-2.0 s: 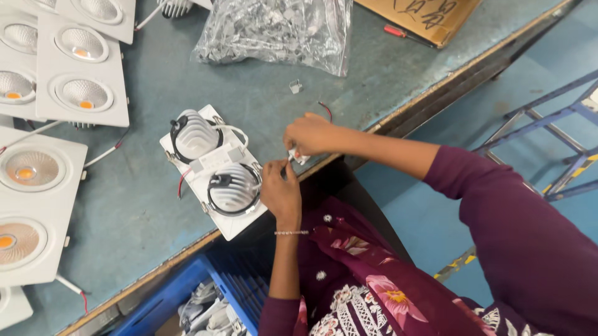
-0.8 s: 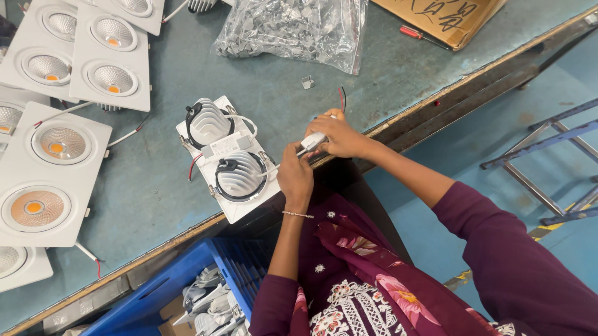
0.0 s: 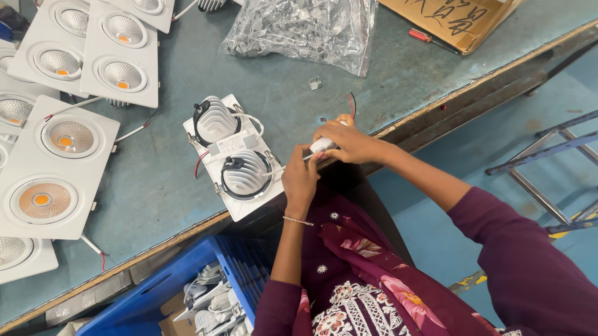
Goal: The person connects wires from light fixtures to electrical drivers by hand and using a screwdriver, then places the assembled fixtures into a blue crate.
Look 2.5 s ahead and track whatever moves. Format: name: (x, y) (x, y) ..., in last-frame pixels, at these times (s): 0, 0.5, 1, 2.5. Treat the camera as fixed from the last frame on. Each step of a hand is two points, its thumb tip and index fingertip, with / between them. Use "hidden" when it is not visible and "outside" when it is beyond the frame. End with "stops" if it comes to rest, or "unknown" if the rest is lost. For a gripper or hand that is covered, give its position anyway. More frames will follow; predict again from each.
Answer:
white twin downlight fixture: (234, 156) (234, 156) (234, 156) (205, 179)
white LED driver: (329, 138) (331, 140) (270, 101) (181, 161)
left hand: (319, 154)/(311, 150) (318, 154)/(313, 148) (302, 154)/(276, 129) (242, 206)/(218, 186)
right hand: (322, 157)/(317, 143) (324, 157)/(319, 143) (290, 128)/(278, 116) (238, 184)/(232, 181)

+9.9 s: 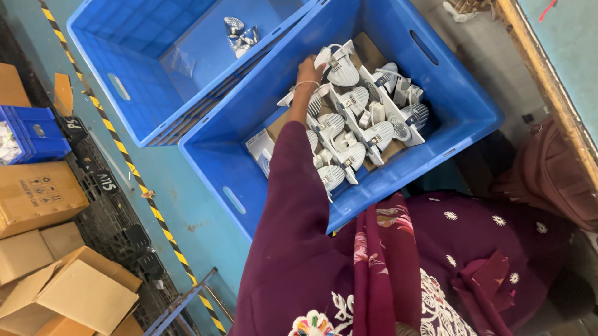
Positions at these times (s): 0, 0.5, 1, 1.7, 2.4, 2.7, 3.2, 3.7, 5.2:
white twin downlight fixture: (322, 75) (307, 89) (420, 71) stops
white LED driver: hidden (363, 52) (398, 34) stops
left hand: (326, 62)/(318, 55) (357, 38)/(336, 23) (402, 86)/(411, 95) outside outside outside outside outside outside

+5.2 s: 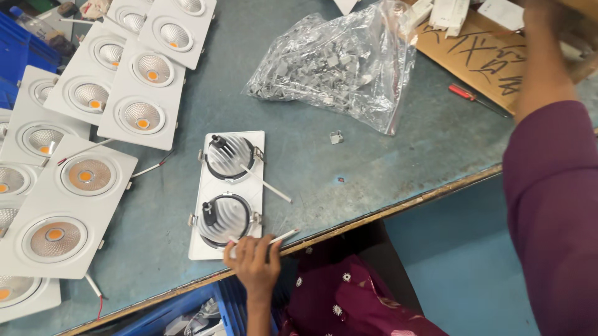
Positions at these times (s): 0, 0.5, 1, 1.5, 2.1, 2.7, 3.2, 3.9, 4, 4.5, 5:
white LED driver: hidden hidden hidden hidden (349, 171) (338, 192) (321, 202) stops
white LED driver with handwritten mark: hidden hidden hidden hidden (338, 147) (320, 151) stops
left hand: (279, 238)/(271, 234) (301, 220)/(298, 215) (310, 224)/(302, 221) (305, 230)/(301, 224) (283, 257)/(284, 242) (288, 272)/(277, 241) (287, 233)/(286, 229) (297, 232)/(291, 231) (296, 233)/(291, 231) (290, 228)/(290, 226) (282, 218)/(283, 216)
right hand: (532, 7)/(531, 10) (530, 4)/(529, 6) (481, 61)/(478, 63) (431, 102)/(429, 104) (343, 137)/(353, 137) (346, 156)/(354, 162) (302, 239)/(299, 231) (306, 226)/(308, 224) (305, 225)/(308, 223) (299, 225)/(296, 218) (296, 213)/(295, 213)

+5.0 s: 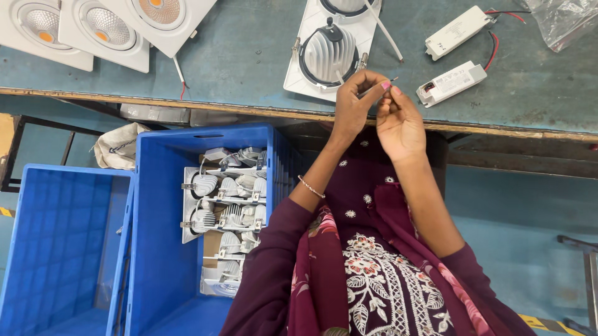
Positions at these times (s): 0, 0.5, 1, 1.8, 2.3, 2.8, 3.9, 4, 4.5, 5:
white LED driver: (451, 83) (451, 88) (433, 85) (424, 88) (418, 97) stops
red-handled screwdriver: outside outside outside outside hidden hidden (454, 158) (445, 155) (437, 149) (437, 147)
right hand: (398, 90)/(396, 90) (454, 90)/(460, 77) (417, 88)/(433, 73) (416, 89)/(430, 70) (527, 67)/(540, 71) (493, 96)/(501, 77) (525, 70)/(488, 109) (510, 65)/(476, 106) (475, 57)/(460, 83) (465, 54)/(457, 84)

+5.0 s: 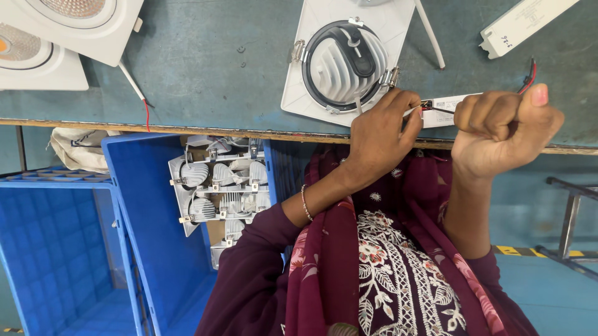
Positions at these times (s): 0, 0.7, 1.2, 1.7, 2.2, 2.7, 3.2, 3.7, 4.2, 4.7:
white LED driver: (453, 109) (453, 109) (453, 109) (453, 109) (453, 109) (453, 109) (453, 109) (463, 102) (458, 118) (458, 115)
red-handled screwdriver: (453, 112) hidden hidden (479, 120) (454, 109) (450, 115) (446, 119) (486, 131) (477, 136) (476, 135)
left hand: (419, 111)/(416, 105) (413, 110)/(410, 97) (435, 116)/(423, 108) (416, 107)/(411, 100) (419, 106)/(414, 100) (418, 108)/(416, 99) (422, 109)/(422, 103) (435, 109)/(432, 100) (438, 109)/(436, 101) (435, 103)/(438, 98)
right hand: (546, 98)/(519, 126) (495, 101)/(465, 119) (510, 102)/(472, 142) (516, 93)/(489, 131) (518, 80)/(503, 118) (528, 79)/(504, 123) (512, 80)/(497, 120) (456, 131)/(472, 92) (449, 126)/(455, 99) (451, 111)/(460, 106)

